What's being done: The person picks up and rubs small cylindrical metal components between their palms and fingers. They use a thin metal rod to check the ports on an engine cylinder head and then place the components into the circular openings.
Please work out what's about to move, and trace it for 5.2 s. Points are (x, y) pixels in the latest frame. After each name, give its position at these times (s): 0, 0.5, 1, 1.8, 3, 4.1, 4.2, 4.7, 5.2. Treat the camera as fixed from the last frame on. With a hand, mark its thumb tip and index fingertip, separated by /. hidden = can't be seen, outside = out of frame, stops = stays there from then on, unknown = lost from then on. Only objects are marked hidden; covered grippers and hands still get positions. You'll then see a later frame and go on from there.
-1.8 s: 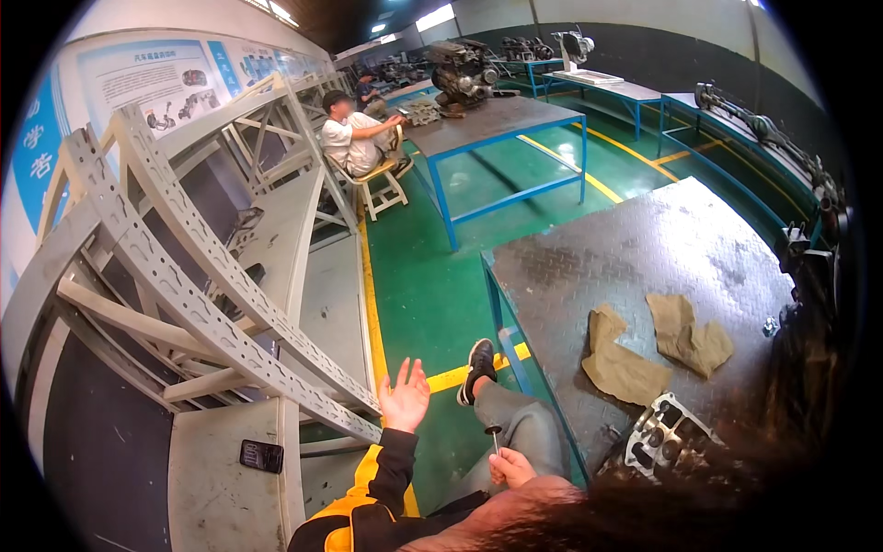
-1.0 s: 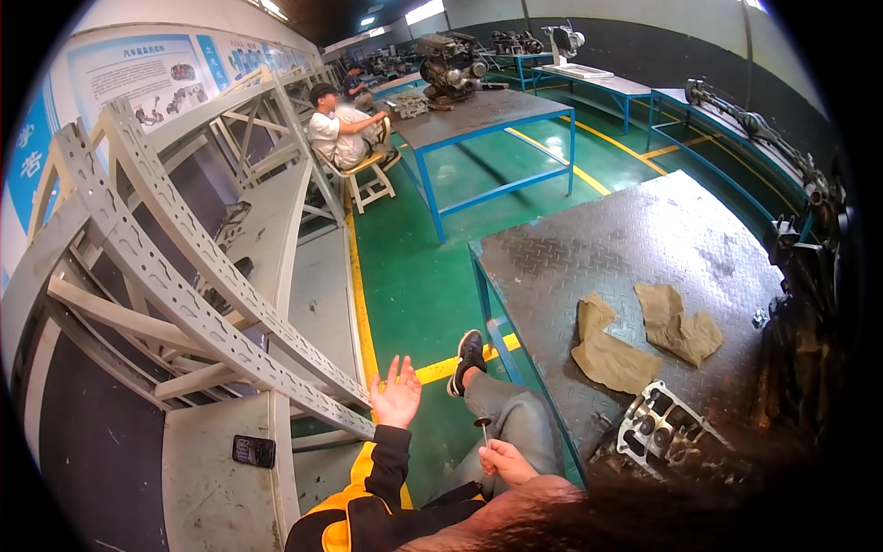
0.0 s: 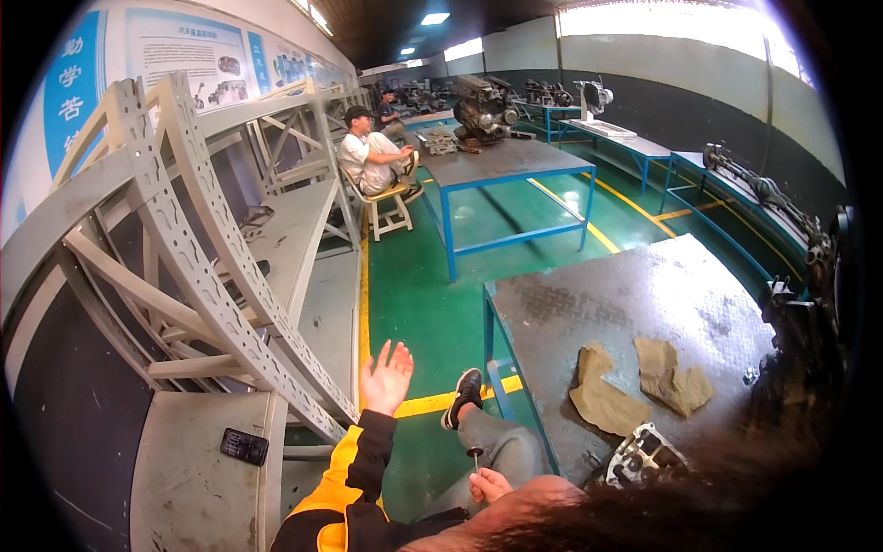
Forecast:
metal engine valve with thin stem and round head: (476, 461) (476, 461) (461, 468) (542, 388) hidden hidden (451, 465) (501, 445) (501, 466)
left hand: (370, 354)/(390, 343) (371, 362)/(391, 350) (391, 387)/(410, 378) (417, 380)/(437, 341) (384, 384)/(417, 374) (445, 444)/(494, 441) (442, 445)/(488, 441) (353, 406)/(392, 398) (427, 461)/(427, 479)
right hand: (472, 475)/(478, 485) (473, 477)/(476, 487) (461, 487)/(454, 491) (522, 396)/(512, 387) (512, 369)/(501, 397) (459, 461)/(463, 475) (448, 454)/(454, 469) (538, 390)/(537, 421) (503, 438)/(523, 457)

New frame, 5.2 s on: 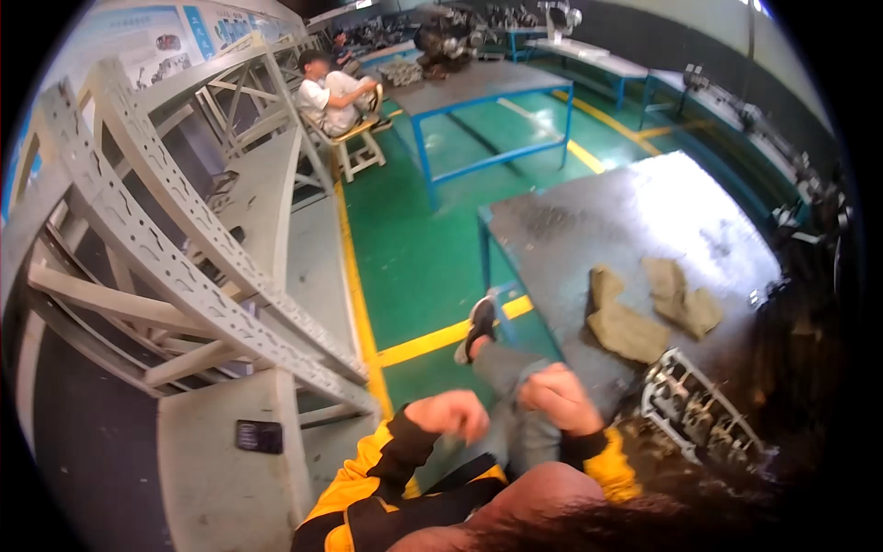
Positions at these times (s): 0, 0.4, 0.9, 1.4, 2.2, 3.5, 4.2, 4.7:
metal engine valve with thin stem and round head: (531, 405) (530, 416) (576, 385) hidden hidden hidden (507, 403) (517, 426)
left hand: (460, 417)/(460, 434) (480, 368)/(479, 388) (482, 358)/(490, 371) (470, 360)/(465, 374) (488, 386)/(506, 390) (460, 373)/(502, 371) (487, 373)/(535, 369) (473, 375)/(511, 368)
right hand: (538, 381)/(558, 397) (552, 371)/(551, 397) (627, 346)/(618, 372) (630, 315)/(625, 340) (506, 369)/(520, 387) (487, 396)/(503, 410) (526, 393)/(532, 413) (555, 444)/(548, 451)

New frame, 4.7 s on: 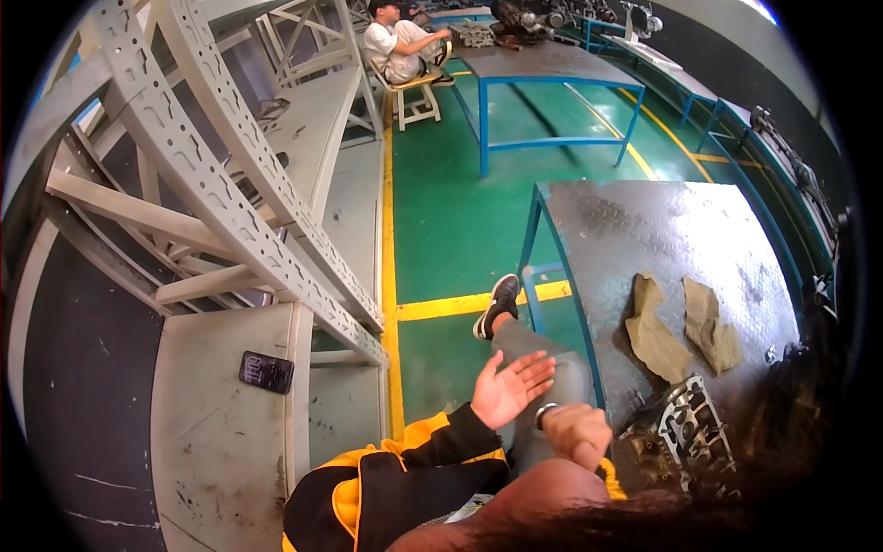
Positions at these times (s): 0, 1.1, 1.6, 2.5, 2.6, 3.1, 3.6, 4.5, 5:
metal engine valve with thin stem and round head: (546, 417) (554, 420) (534, 419) (579, 458) (568, 448) (516, 397) hidden hidden (535, 400)
left hand: (502, 351)/(541, 352) (505, 353)/(552, 348) (524, 387)/(571, 393) (477, 352)/(547, 350) (484, 351)/(548, 347) (466, 356)/(547, 340) (454, 336)/(523, 322) (450, 345)/(529, 348) (525, 409)/(535, 399)
right hand: (583, 444)/(568, 448) (559, 463)/(576, 455) (543, 417)/(549, 428) (591, 508)/(608, 502) (569, 504)/(591, 499) (521, 419)/(545, 430) (556, 456)/(569, 452) (544, 377)/(542, 392) (551, 376)/(545, 380)

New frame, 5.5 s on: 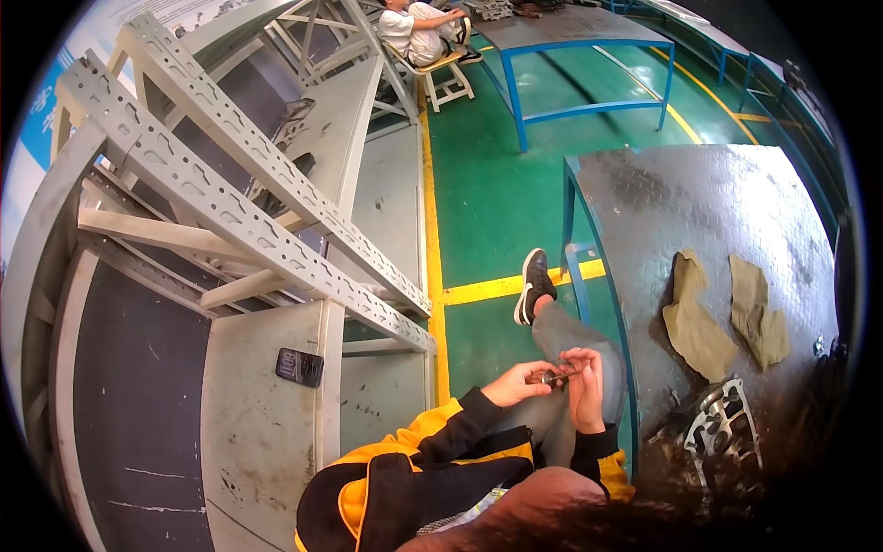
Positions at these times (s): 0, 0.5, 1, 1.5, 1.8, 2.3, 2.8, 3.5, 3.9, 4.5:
metal engine valve with thin stem and round head: (557, 377) (538, 370) (538, 354) (539, 354) (534, 362) (539, 363) (528, 391) (518, 375) (511, 385) (527, 387)
left hand: (551, 388)/(563, 368) (522, 376)/(537, 347) (471, 316)/(519, 307) (484, 325)/(535, 327) (482, 324)/(539, 329) (480, 328)/(537, 329) (474, 322)/(528, 329) (474, 328)/(523, 329) (478, 328)/(526, 332) (476, 335)/(541, 327)
right hand: (586, 366)/(580, 355) (557, 376)/(555, 393) (532, 369)/(527, 381) (542, 379)/(533, 386) (540, 380)/(532, 386) (535, 386)/(528, 395) (536, 400)/(530, 409) (525, 395)/(527, 405) (528, 394)/(526, 404) (545, 398)/(539, 405)

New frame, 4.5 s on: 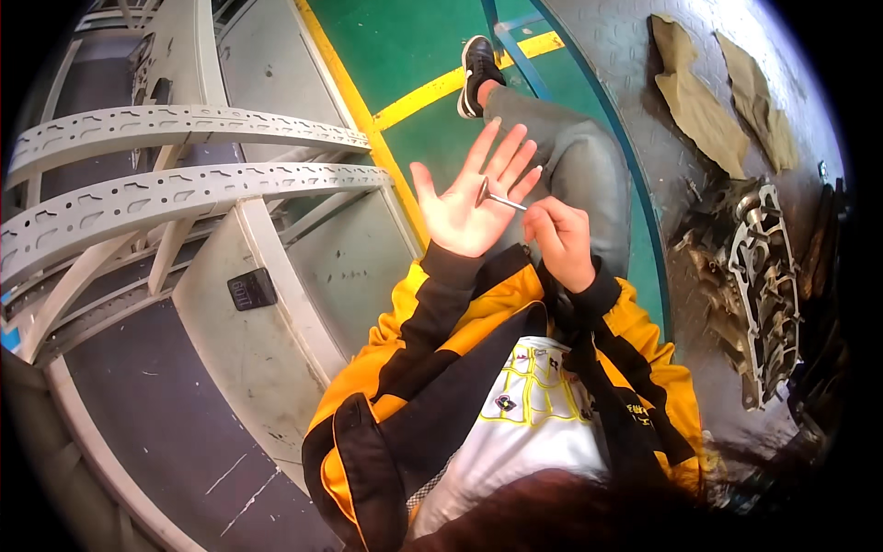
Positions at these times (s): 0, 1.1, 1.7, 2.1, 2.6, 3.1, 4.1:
metal engine valve with thin stem and round head: (504, 201) (502, 205) (495, 207) (511, 180) (517, 182) (514, 181) (495, 219)
left hand: (411, 161)/(495, 122) (415, 151)/(486, 116) (425, 152)/(491, 123) (432, 154)/(492, 128) unknown
right hand: (532, 210)/(527, 221) (515, 211)/(526, 209) (511, 215)/(513, 210) (522, 200)/(523, 203) (518, 209)/(520, 208) (524, 194)/(525, 211) (507, 233)/(508, 221)

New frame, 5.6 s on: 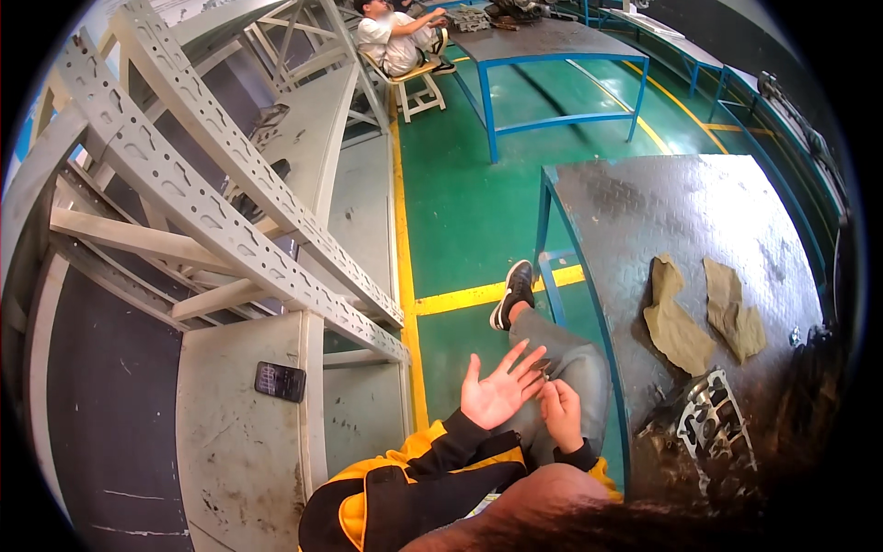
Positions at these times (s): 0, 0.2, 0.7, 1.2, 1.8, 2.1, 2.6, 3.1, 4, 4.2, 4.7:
metal engine valve with thin stem and round head: (545, 375) (517, 393) (534, 380) (501, 410) (544, 381) (542, 396) (533, 396) (532, 399) hidden hidden hidden
left hand: (475, 350)/(530, 340) (474, 351)/(529, 343) (480, 354)/(535, 349) (480, 353)/(533, 349) (485, 357)/(541, 350) (485, 355)/(538, 350) (473, 345)/(532, 341) (503, 362)/(549, 372) (542, 364)/(572, 389) (558, 370)/(582, 400) (541, 383)/(576, 405)
right hand: (545, 386)/(540, 399) (521, 406)/(524, 406) (543, 389)/(535, 403) (507, 423)/(513, 418) (548, 388)/(543, 393) (557, 404)/(545, 409) (538, 414)/(540, 425) (547, 395)/(551, 405) (546, 373)/(539, 376) (554, 383)/(546, 388) (527, 414)/(529, 425)

